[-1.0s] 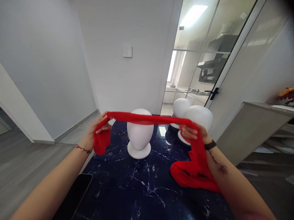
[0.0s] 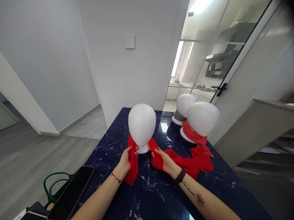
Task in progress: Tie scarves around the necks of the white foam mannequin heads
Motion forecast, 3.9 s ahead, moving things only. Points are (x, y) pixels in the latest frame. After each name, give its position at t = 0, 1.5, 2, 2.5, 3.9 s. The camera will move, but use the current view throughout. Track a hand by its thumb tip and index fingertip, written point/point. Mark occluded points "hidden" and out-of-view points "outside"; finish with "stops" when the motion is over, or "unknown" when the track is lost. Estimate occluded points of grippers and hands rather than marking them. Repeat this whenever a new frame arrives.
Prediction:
bright red scarf: (157, 159) (121, 155) (117, 171) (157, 140) (153, 168)
left hand: (134, 147)/(136, 147) (120, 153)/(124, 140) unknown
right hand: (155, 150)/(154, 148) (109, 153)/(102, 156) (104, 187)/(103, 184) (189, 136)/(174, 141) (154, 183)/(149, 178)

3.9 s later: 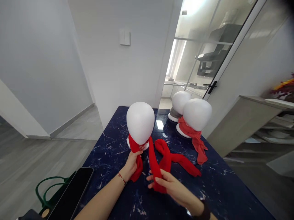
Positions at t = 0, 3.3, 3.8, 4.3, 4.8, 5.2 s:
bright red scarf: (154, 164) (140, 171) (132, 166) (133, 161) (142, 164) (141, 163)
left hand: (144, 151)/(142, 144) (138, 145)/(143, 146) (143, 152)/(141, 149) (142, 151)/(140, 149) (145, 151)/(142, 147) (145, 151)/(143, 148)

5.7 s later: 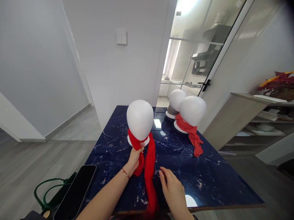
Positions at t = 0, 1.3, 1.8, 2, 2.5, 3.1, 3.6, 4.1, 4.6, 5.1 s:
bright red scarf: (149, 159) (133, 156) (133, 140) (132, 139) (138, 145) (139, 148) (143, 147) (145, 143) stops
left hand: (146, 148)/(143, 142) (139, 142)/(143, 145) (136, 140)/(144, 144) (136, 141)/(144, 144) (136, 140)/(143, 143) (139, 145)/(140, 145) (142, 148)/(145, 146) (149, 144)/(149, 149) (150, 147)/(150, 146) (150, 146)/(149, 146)

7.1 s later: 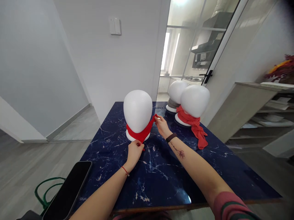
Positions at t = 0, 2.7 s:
bright red scarf: (141, 136) (229, 159)
white foam mannequin head: (138, 113) (244, 131)
right hand: (155, 117)/(157, 117) (257, 151)/(244, 144)

